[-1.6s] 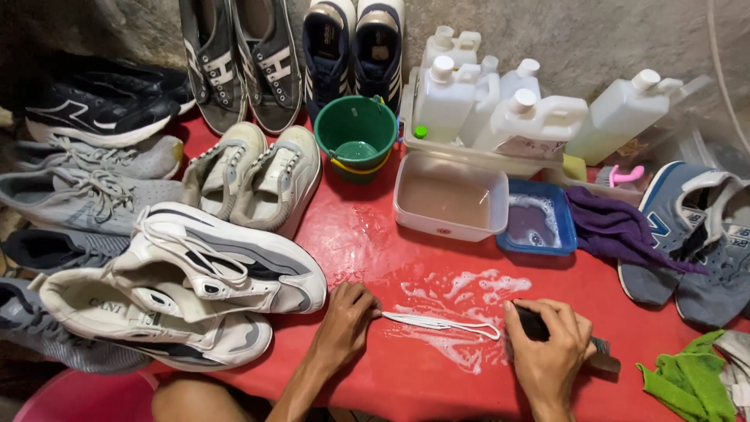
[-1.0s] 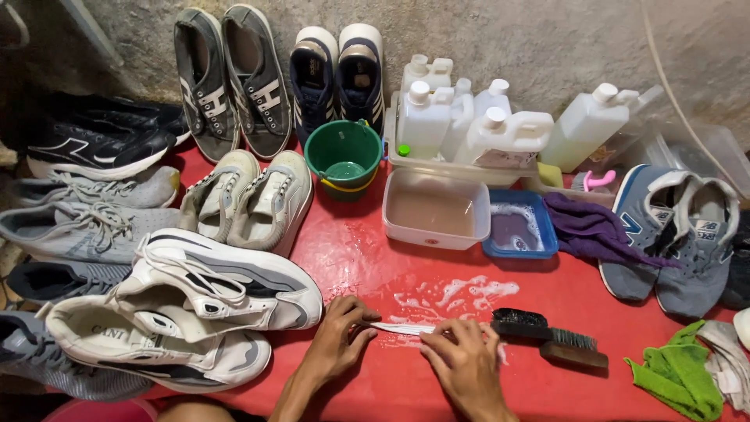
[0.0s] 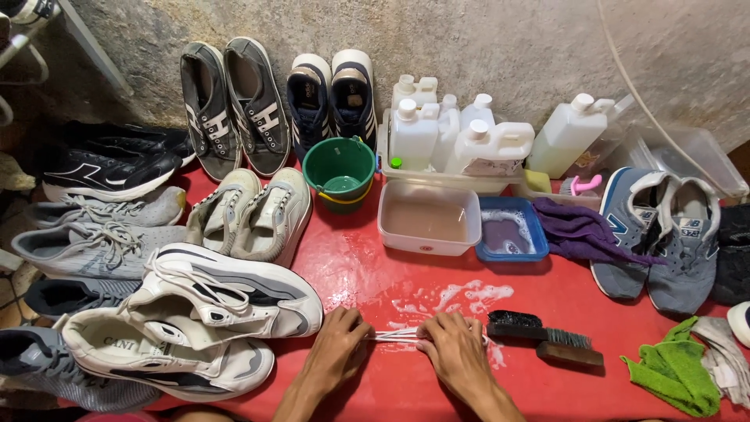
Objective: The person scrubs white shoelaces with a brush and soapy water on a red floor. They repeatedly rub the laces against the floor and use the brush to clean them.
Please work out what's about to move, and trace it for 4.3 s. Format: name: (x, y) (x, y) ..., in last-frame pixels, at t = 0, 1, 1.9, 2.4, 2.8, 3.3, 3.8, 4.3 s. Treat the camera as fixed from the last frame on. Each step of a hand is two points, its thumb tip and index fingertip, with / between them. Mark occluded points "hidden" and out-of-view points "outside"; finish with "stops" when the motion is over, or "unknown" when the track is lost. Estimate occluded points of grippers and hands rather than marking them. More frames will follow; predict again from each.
white shoelaces: (402, 336) (421, 338) (430, 339) (461, 337) (419, 341) (422, 344) (418, 343) (395, 338)
black scrub brush: (516, 326) (516, 326) (497, 316) (395, 334) (465, 351) (472, 354) (459, 359) (420, 345)
left hand: (366, 344)/(368, 333) (350, 356)/(369, 319) (390, 340)/(391, 333) (376, 336)/(379, 333) stops
right hand: (415, 344)/(422, 336) (463, 352)/(469, 344) (477, 328)/(498, 304) (378, 348)/(383, 332) (447, 361)/(453, 349) (452, 362)/(458, 350) (442, 366)/(445, 357) (403, 350)/(409, 343)

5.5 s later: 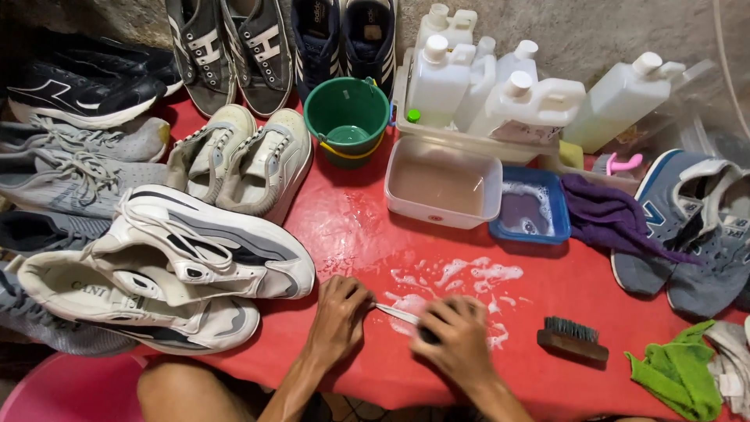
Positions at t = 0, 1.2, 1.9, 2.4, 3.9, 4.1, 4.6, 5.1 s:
white shoelaces: (401, 314) (392, 311) (394, 315) (469, 336) (421, 312) (416, 311) (425, 307) (413, 307)
black scrub brush: (431, 328) (418, 327) (424, 332) (406, 318) (476, 329) (465, 320) (510, 326) (459, 318)
right hand: (413, 332)/(420, 321) (399, 328)/(409, 321) (397, 328)/(411, 324) (384, 310)/(395, 304) (455, 327)/(463, 326) (444, 306)/(453, 309) (487, 321)/(490, 322) (438, 316)/(444, 313)

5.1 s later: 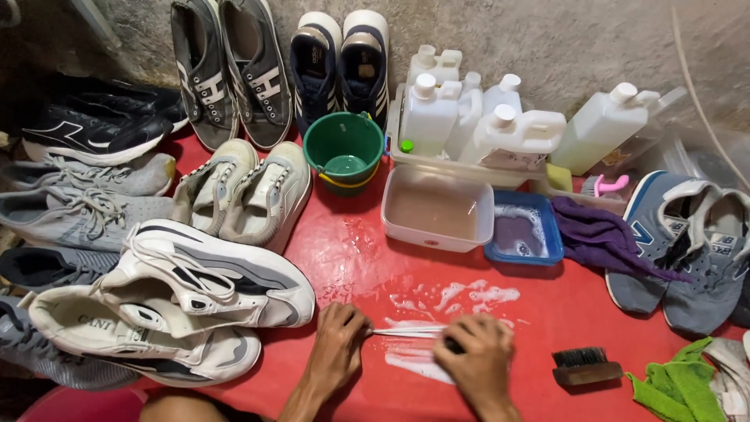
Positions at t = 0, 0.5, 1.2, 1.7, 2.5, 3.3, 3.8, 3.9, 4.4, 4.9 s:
white shoelaces: (412, 332) (461, 336) (391, 330) (423, 333) (409, 336) (435, 322) (418, 339) (412, 341) (414, 342) (479, 332)
black scrub brush: (457, 342) (401, 343) (421, 344) (589, 352) (589, 352) (548, 348) (461, 355) (446, 352) (448, 333) (416, 350)
left hand: (364, 331)/(367, 329) (362, 331)/(366, 331) (364, 328)/(367, 327) (370, 333)/(373, 330) (424, 340)/(394, 323) (398, 376)/(404, 336) (408, 353)/(407, 340) (408, 350)/(408, 339) (399, 345)/(398, 347) (392, 354)/(396, 348)
right hand: (438, 341)/(443, 337) (383, 340)/(391, 336) (399, 343)/(408, 335) (481, 325)/(490, 303) (502, 357)/(528, 327) (511, 346)/(545, 305) (424, 358)/(446, 325) (410, 357)/(432, 323) (427, 338)/(437, 329) (394, 356)/(412, 341)

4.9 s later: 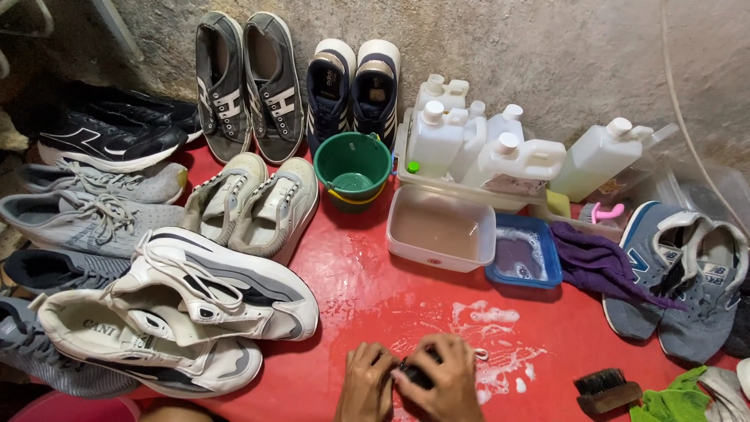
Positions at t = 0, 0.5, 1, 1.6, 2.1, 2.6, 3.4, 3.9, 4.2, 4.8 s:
white shoelaces: (479, 354) (429, 354) (431, 354) (434, 354) (423, 356) (407, 365) (433, 352) (419, 360) (430, 349) (432, 350)
black scrub brush: (420, 369) (478, 348) (480, 344) (486, 338) (463, 352) (441, 355) (489, 332) (464, 348) (511, 328) (514, 328)
right hand: (395, 375)/(412, 361) (454, 344)/(467, 338) (455, 338)/(468, 337) (464, 332)/(476, 327) (441, 345)/(452, 343) (421, 344)/(430, 342) (467, 322)/(472, 326) (440, 334)/(451, 332) (475, 312)/(486, 316) (486, 313)/(497, 317)

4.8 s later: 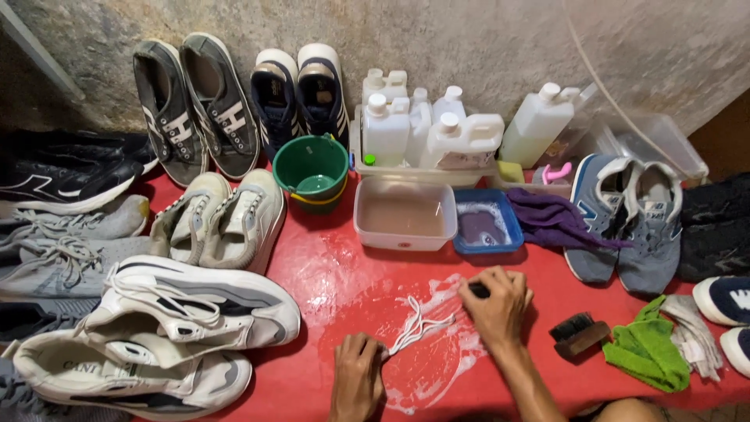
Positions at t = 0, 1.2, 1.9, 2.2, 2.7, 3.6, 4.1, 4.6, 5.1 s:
white shoelaces: (415, 327) (415, 327) (414, 327) (395, 344) (405, 330) (409, 325) (403, 323) (386, 354) (422, 340)
black scrub brush: (480, 288) (498, 292) (484, 292) (418, 332) (426, 330) (446, 309) (420, 331) (396, 323) (474, 305)
left hand: (382, 353)/(384, 356) (382, 354)/(382, 355) (379, 355)/(383, 355) (382, 353)/(382, 356) (382, 356)/(384, 355) (378, 362)/(384, 350) (375, 366)/(382, 354) (378, 357)/(380, 349) (382, 356)/(383, 358)
right hand: (460, 283)/(471, 284) (479, 288)/(492, 286) (463, 290)/(471, 290) (399, 330)/(409, 324) (406, 329)/(416, 326) (423, 309)/(439, 301) (403, 328)/(412, 325) (377, 326)/(388, 318) (455, 299)/(463, 300)

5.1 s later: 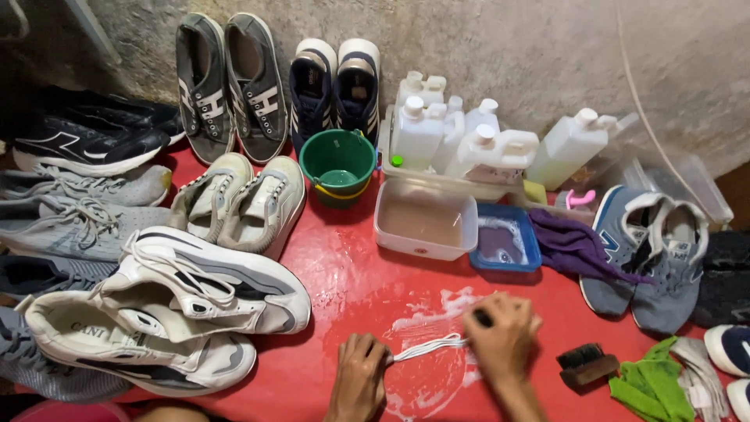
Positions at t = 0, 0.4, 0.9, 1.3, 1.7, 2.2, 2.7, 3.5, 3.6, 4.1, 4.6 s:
white shoelaces: (428, 347) (413, 351) (391, 358) (427, 348) (406, 356) (391, 358) (413, 355) (420, 349) (423, 346) (394, 355) (425, 339)
black scrub brush: (484, 318) (450, 336) (418, 347) (487, 328) (440, 348) (417, 343) (452, 338) (448, 370) (470, 354) (422, 351) (483, 326)
right hand: (466, 310)/(473, 311) (433, 330)/(444, 327) (399, 341)/(411, 338) (464, 323)/(474, 323) (423, 341)/(434, 340) (401, 336)/(411, 335) (429, 332)/(442, 334) (433, 357)/(439, 359) (450, 349)/(461, 344) (407, 343)/(417, 345) (462, 318)/(470, 316)

